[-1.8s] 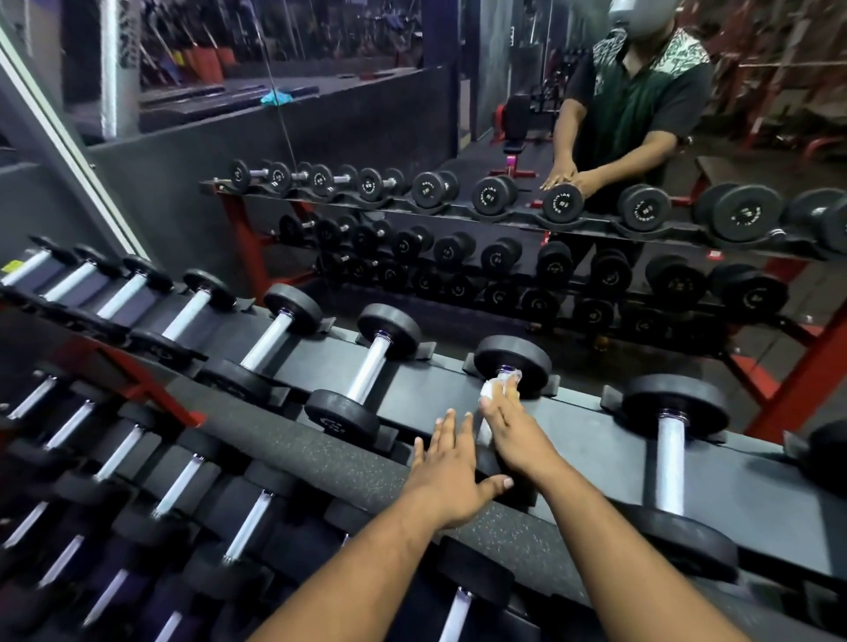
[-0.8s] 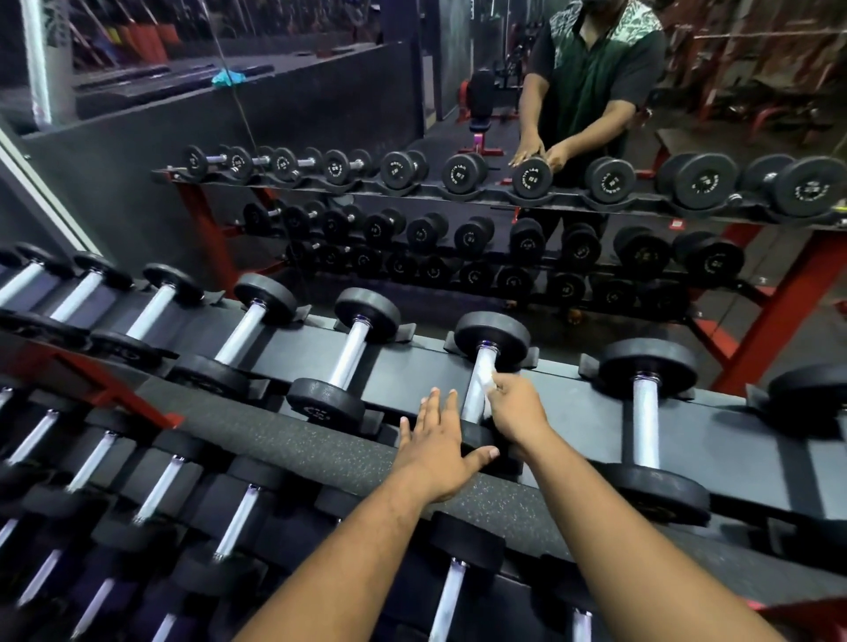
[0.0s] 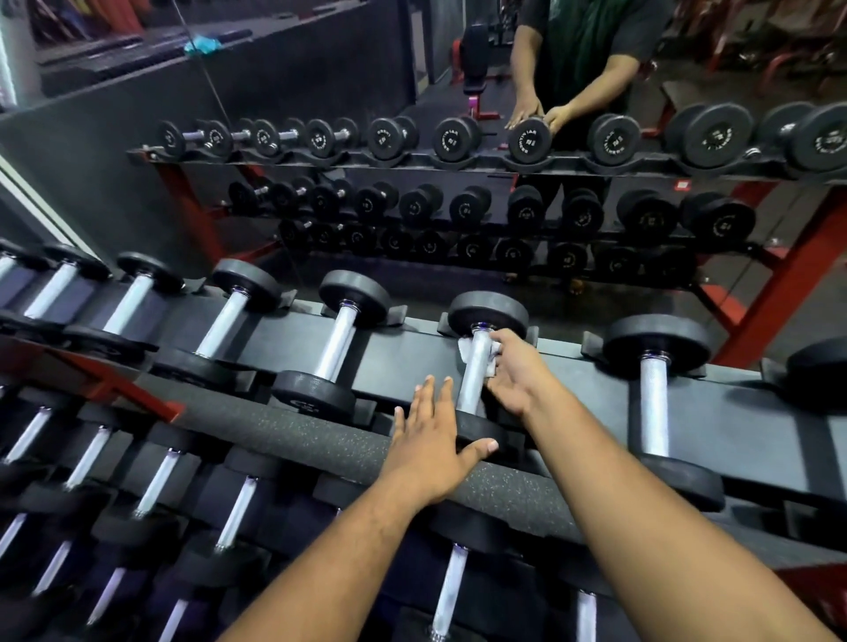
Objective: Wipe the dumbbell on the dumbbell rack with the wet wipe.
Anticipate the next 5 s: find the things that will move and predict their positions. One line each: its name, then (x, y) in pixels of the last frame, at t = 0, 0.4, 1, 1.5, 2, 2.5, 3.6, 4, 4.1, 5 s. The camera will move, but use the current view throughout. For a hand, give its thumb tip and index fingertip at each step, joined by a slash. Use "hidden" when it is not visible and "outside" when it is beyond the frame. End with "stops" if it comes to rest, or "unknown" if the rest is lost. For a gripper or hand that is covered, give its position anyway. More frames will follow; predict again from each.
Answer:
white wet wipe: (476, 352) (460, 358) (484, 375) (466, 347) (466, 353) (475, 381) (468, 362) (496, 346) (491, 348) (452, 381)
right hand: (480, 346)/(470, 350) (462, 352)/(455, 364) (483, 382)/(468, 383) (488, 369)/(491, 364) (502, 392)/(459, 370) (488, 397)/(469, 366) (461, 364)/(457, 370) (486, 355)/(490, 346) (478, 362)/(478, 355) (501, 397)/(474, 388)

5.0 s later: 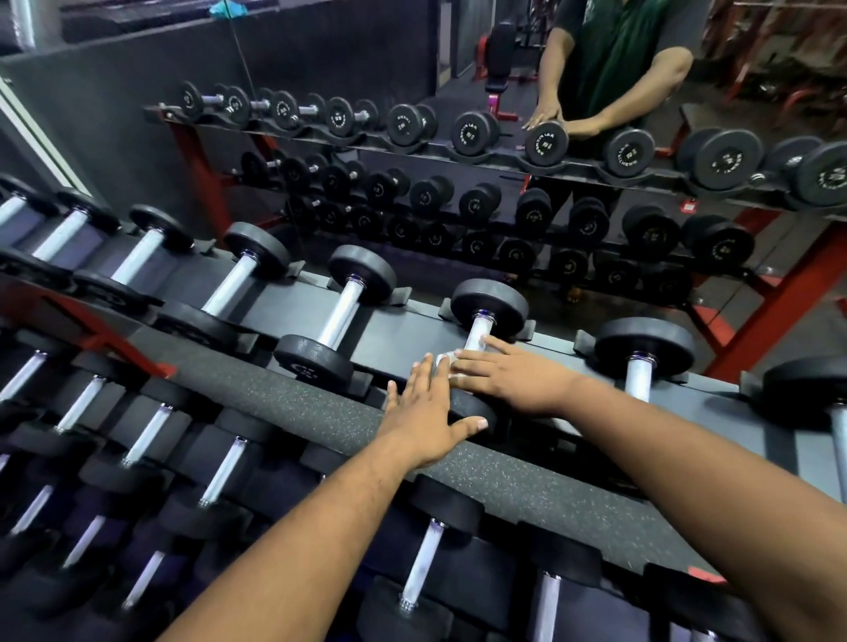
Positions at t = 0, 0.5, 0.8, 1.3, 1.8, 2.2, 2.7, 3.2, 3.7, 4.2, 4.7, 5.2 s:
white wet wipe: (449, 361) (468, 324) (461, 350) (462, 333) (452, 359) (462, 349) (475, 370) (469, 340) (453, 358) (479, 317) (484, 386) (564, 483)
left hand: (483, 417)/(440, 351) (483, 417)/(440, 352) (483, 416)/(441, 352) (481, 416)/(440, 352) (481, 417)/(441, 353) (480, 417)/(441, 352) (480, 417)/(442, 352) (481, 416)/(441, 352) (480, 416)/(441, 350) (482, 417)/(441, 351) (483, 417)/(439, 351) (553, 496)/(547, 495)
right hand: (494, 381)/(469, 371) (490, 357)/(469, 327) (485, 366)/(478, 359) (468, 363)/(463, 346) (464, 382)/(454, 374) (474, 378)/(458, 349) (469, 376)/(468, 396) (464, 317)/(460, 334) (445, 343)/(445, 354) (486, 344)/(472, 332) (501, 389)/(474, 375) (569, 498)/(569, 474)

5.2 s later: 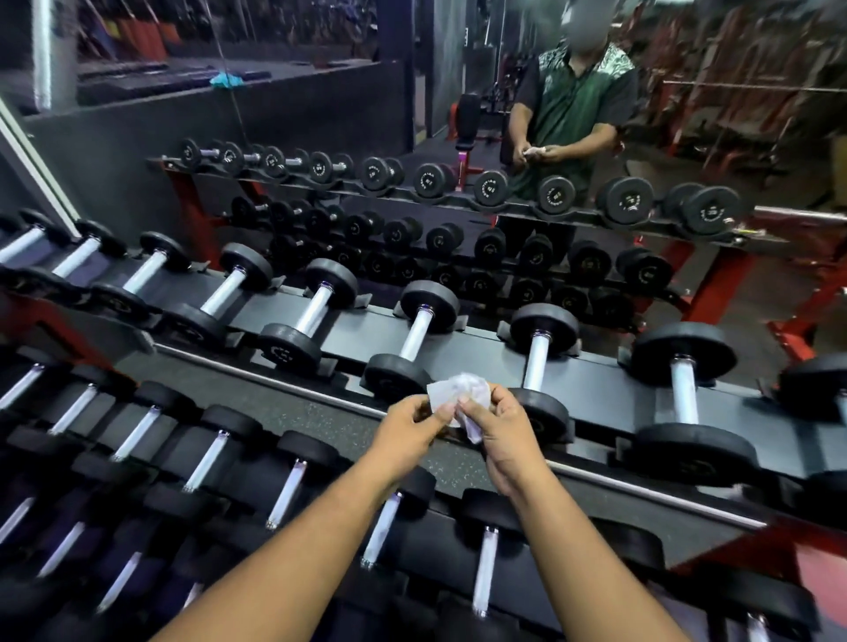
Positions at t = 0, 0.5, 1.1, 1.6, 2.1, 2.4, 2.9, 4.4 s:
white wet wipe: (459, 398) (456, 455) (416, 509) (420, 557) (459, 573) (490, 585) (534, 572) (489, 537)
left hand: (452, 407)/(450, 410) (432, 435)/(436, 440) (401, 525)/(407, 551) (403, 542)/(414, 556) (447, 527)/(461, 543) (486, 534)/(494, 540) (537, 573)/(534, 547) (478, 525)/(479, 526)
right hand: (460, 404)/(463, 393) (477, 474)/(473, 456) (403, 554)/(452, 510) (427, 583)/(437, 551) (484, 599)/(481, 562) (506, 577)/(506, 561) (543, 531)/(530, 548) (513, 550)/(510, 547)

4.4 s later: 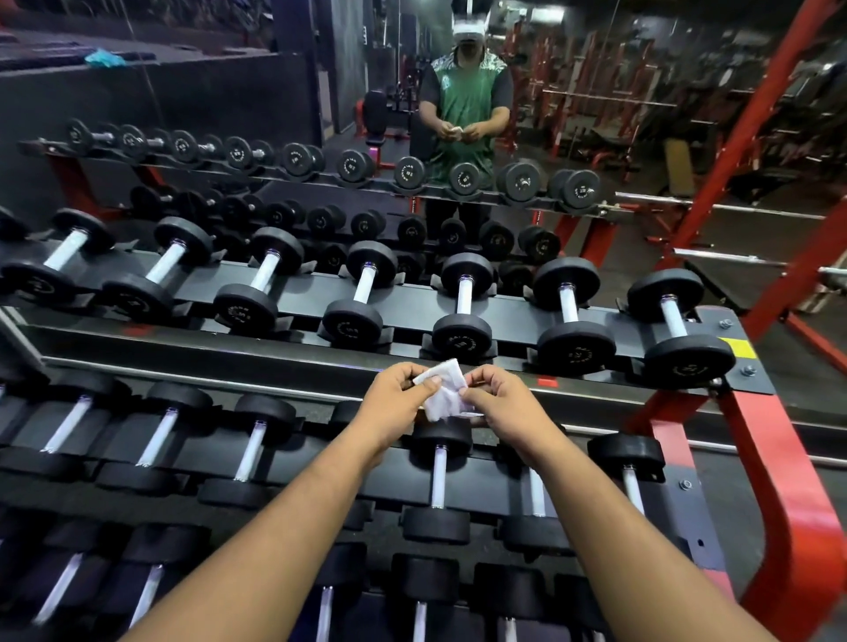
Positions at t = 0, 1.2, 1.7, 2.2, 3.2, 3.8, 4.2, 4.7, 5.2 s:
white wet wipe: (446, 389) (502, 348) (479, 291) (458, 303) (464, 285) (459, 309) (458, 311) (464, 289) (466, 287)
left hand: (438, 382)/(439, 384) (490, 353)/(478, 335) (485, 325)/(440, 306) (486, 328)/(437, 300) (489, 328)/(441, 295) stops
right hand: (463, 395)/(461, 393) (505, 334)/(501, 338) (491, 292)/(480, 286) (470, 314)/(448, 310) (474, 304)/(451, 293) (476, 312)/(451, 304) (476, 313)/(451, 297) (463, 299)/(453, 292) (461, 290)/(458, 291)

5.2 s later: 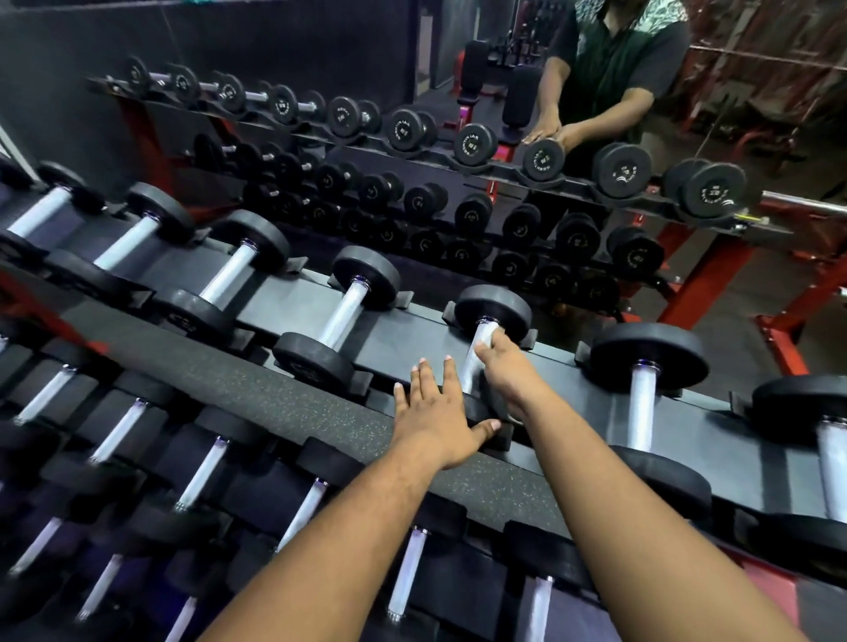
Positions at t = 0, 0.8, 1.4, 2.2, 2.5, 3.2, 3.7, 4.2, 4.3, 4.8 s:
white wet wipe: (486, 338) (480, 374) (493, 343) (489, 346) (488, 362) (491, 379) (476, 349) (477, 339) (467, 348) (466, 367)
right hand: (473, 344)/(474, 340) (460, 365)/(460, 372) (480, 311)/(476, 325) (470, 320)/(470, 335) (468, 335)/(467, 348) (481, 391)/(473, 388) (499, 369)/(472, 349) (474, 371)/(466, 353) (462, 386)/(456, 374) (478, 378)/(460, 356)

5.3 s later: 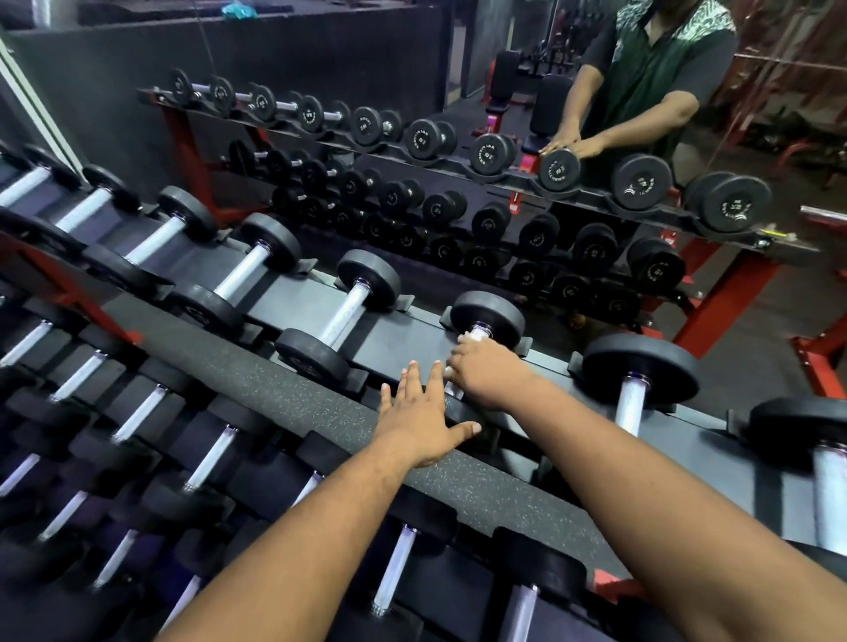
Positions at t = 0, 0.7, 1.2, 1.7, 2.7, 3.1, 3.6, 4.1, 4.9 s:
white wet wipe: (468, 340) (458, 368) (455, 373) (463, 354) (456, 379) (471, 363) (464, 352) (470, 380) (458, 363)
right hand: (443, 371)/(450, 367) (458, 389)/(441, 370) (478, 388)/(451, 354) (474, 381)/(453, 346) (440, 368)/(462, 360) (458, 332)/(458, 345) (455, 328)/(452, 341) (449, 367)/(449, 378) (465, 382)/(457, 354)

